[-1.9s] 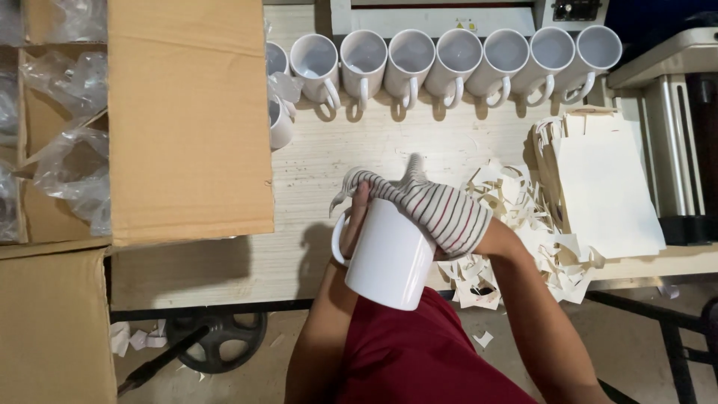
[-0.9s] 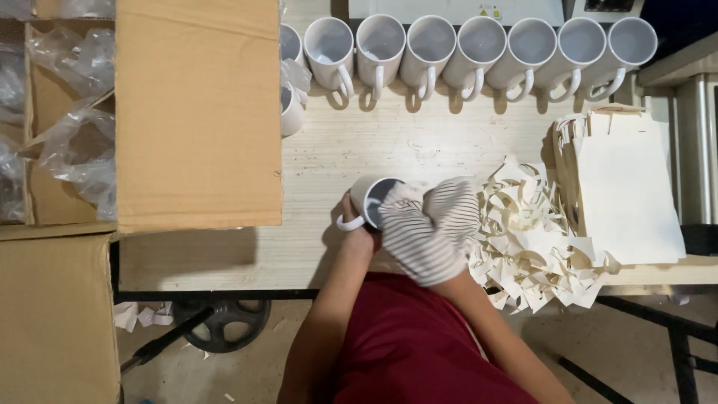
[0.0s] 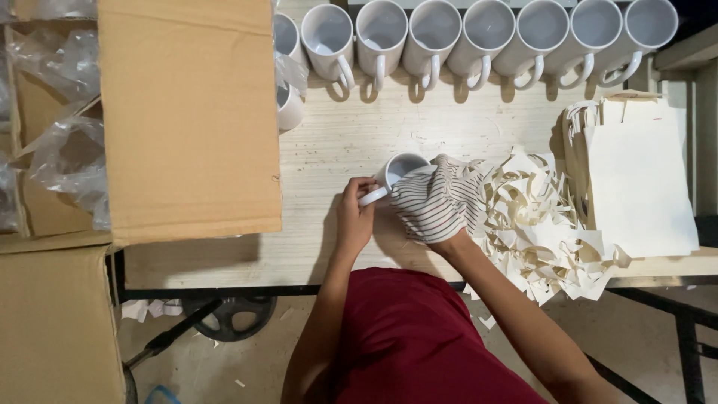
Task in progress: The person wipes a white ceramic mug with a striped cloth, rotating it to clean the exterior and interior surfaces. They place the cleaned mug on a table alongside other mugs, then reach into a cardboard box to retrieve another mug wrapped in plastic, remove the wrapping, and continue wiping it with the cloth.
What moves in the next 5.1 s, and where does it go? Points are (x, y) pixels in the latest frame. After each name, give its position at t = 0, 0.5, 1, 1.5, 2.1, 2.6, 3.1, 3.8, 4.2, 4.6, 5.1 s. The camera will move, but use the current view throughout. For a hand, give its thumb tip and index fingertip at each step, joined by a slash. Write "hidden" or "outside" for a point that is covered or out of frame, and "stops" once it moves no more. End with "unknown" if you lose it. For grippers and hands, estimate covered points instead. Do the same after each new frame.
white ceramic mug: (403, 174) (415, 194) (396, 197) (416, 178) (425, 183) (417, 180) (428, 177) (395, 167) (411, 150) (416, 133) (379, 149)
striped cloth: (439, 200) (471, 210) (464, 224) (451, 199) (462, 186) (440, 194) (466, 165) (477, 179) (454, 181) (447, 154) (437, 174)
left hand: (377, 191)/(370, 180) (392, 182)/(401, 173) (376, 166)/(376, 159) (411, 150)/(395, 153) (437, 149)/(424, 145) (436, 141)/(413, 140) (450, 143)/(428, 142) (355, 140)/(367, 143) (373, 149)/(396, 142) (391, 140)/(421, 142) (369, 150)/(413, 147)
right hand: (405, 204)/(414, 187) (449, 201)/(451, 186) (466, 241)/(460, 221) (418, 240)/(413, 229) (419, 241)/(421, 220) (413, 244)/(413, 235) (421, 239)/(429, 217) (509, 201)/(475, 183) (408, 233)/(430, 186) (410, 211)/(412, 163) (400, 230)/(410, 182)

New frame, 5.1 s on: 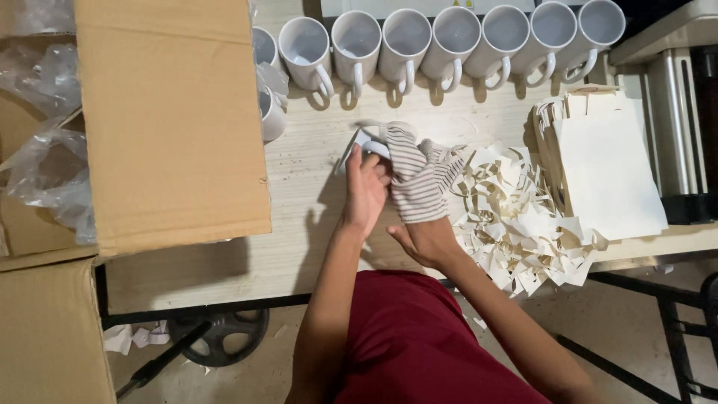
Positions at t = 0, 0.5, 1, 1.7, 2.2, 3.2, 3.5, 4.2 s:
white ceramic mug: (363, 149) (346, 165) (395, 189) (337, 124) (307, 104) (307, 92) (307, 92) (312, 72)
striped cloth: (421, 174) (425, 197) (414, 182) stops
left hand: (354, 151)/(396, 147) (334, 152)/(350, 176) (338, 163)/(340, 187) (298, 190)/(290, 183) (298, 188)/(287, 182) (303, 183)/(289, 177) (302, 185)/(291, 178) (308, 179)/(292, 174)
right hand: (388, 228)/(396, 180) (451, 219)/(456, 247) (415, 224)/(433, 158) (321, 156)/(353, 110) (294, 135)/(324, 92) (295, 121)/(327, 77) (303, 126)/(344, 74) (327, 167)/(358, 113)

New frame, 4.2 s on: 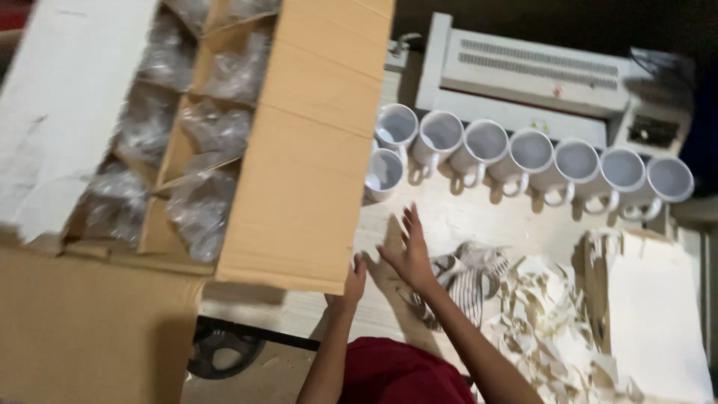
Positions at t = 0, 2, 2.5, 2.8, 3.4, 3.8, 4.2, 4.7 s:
striped cloth: (466, 281) (466, 281) (466, 281) (466, 281) (462, 282) (483, 293) (493, 310) (494, 310)
white ceramic mug: hidden (82, 94) (60, 90) (5, 58) (341, 288) (414, 300) (411, 273) (430, 268)
clear plastic wrapper: hidden (82, 90) (59, 87) (11, 59) (355, 284) (421, 300) (414, 272) (425, 267)
left hand: (357, 255)/(343, 246) (111, 113)/(83, 91) (102, 96)/(67, 94) outside (346, 337)/(333, 282) (439, 323)/(419, 328) (435, 292)/(419, 304) (445, 295)/(433, 296)

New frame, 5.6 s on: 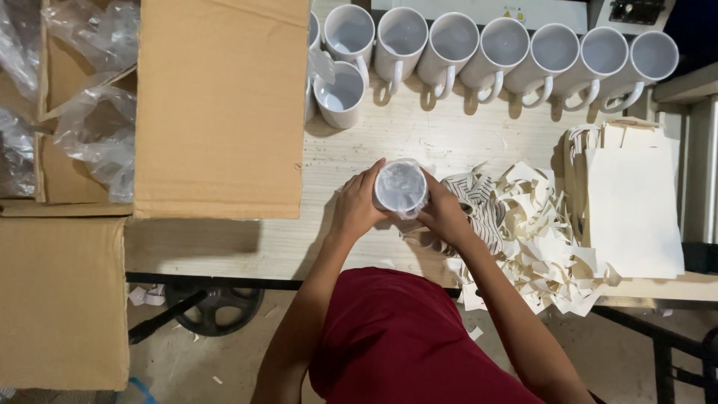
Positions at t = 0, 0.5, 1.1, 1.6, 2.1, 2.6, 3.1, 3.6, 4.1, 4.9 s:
clear plastic wrapper: (401, 190) (402, 189) (399, 188) (399, 186) (398, 188) (399, 188) (393, 190) (394, 184) (393, 182) (390, 173)
left hand: (397, 219)/(381, 158) (401, 218)/(387, 156) (385, 216)/(377, 161) (385, 208)/(374, 164) (393, 216)/(386, 159) (378, 203)/(376, 164) (374, 201)/(372, 164) (376, 184)/(381, 161) (380, 209)/(382, 168) (370, 193)/(377, 177)
right hand: (410, 215)/(418, 167) (409, 227)/(421, 153) (404, 218)/(413, 157) (414, 210)/(410, 156) (411, 212)/(409, 155) (408, 214)/(412, 155) (410, 214)/(418, 151) (417, 175)/(416, 163) (412, 225)/(414, 162) (410, 218)/(424, 152)

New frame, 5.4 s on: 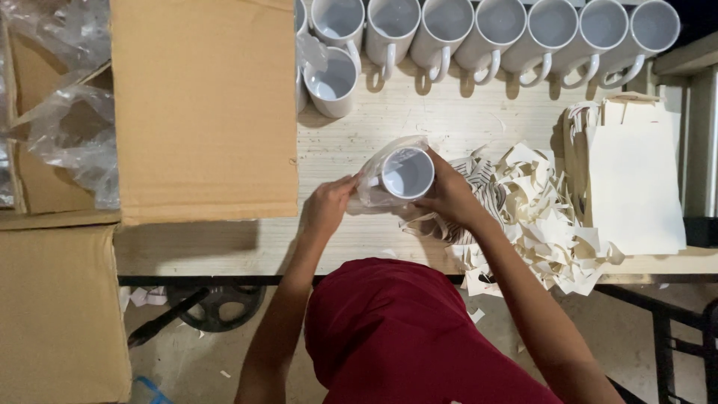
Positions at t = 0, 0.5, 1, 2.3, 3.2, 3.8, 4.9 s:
white ceramic mug: (406, 175) (405, 175) (403, 177) (409, 172) (411, 170) (420, 168) (412, 160)
clear plastic wrapper: (383, 176) (388, 163) (389, 163) (377, 166) (373, 165) (379, 162) (356, 205)
left hand: (349, 192)/(359, 174) (383, 195)/(382, 157) (363, 196)/(359, 168) (374, 197)/(359, 156) (371, 172)/(387, 179) (375, 166)/(383, 163) (321, 195)/(345, 187)
right hand: (413, 206)/(423, 146) (416, 205)/(418, 139) (419, 209)/(426, 134) (405, 204)/(418, 138) (399, 200)/(428, 137) (404, 198)/(438, 135) (400, 189)/(425, 130)

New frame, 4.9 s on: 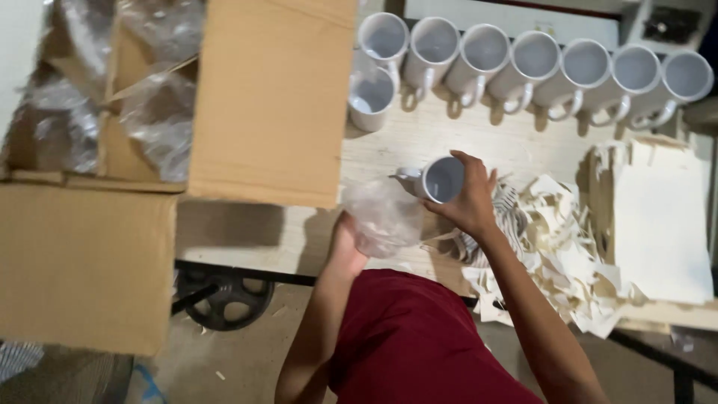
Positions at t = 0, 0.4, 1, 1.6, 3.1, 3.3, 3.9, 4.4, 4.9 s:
striped cloth: (496, 219) (496, 219) (496, 219) (496, 219) (496, 219) (496, 219) (487, 240) (483, 245) (500, 259)
clear plastic wrapper: (383, 217) (417, 215) (497, 167) (90, 34) hidden hidden hidden hidden hidden
left hand: (352, 203)/(374, 198) (391, 198)/(395, 189) (456, 201)/(456, 173) (115, 61)/(125, 56) (187, 177)/(162, 111) (324, 304)/(321, 239) (482, 239)/(468, 221) (480, 213)/(486, 224) (461, 227)/(461, 209)
right hand: (426, 206)/(456, 153) (462, 213)/(451, 156) (497, 196)/(505, 169) (473, 161)/(469, 146) (544, 185)/(543, 177) (546, 207)/(546, 198) (503, 233)/(503, 232) (521, 241)/(491, 240) (530, 250)/(512, 237)

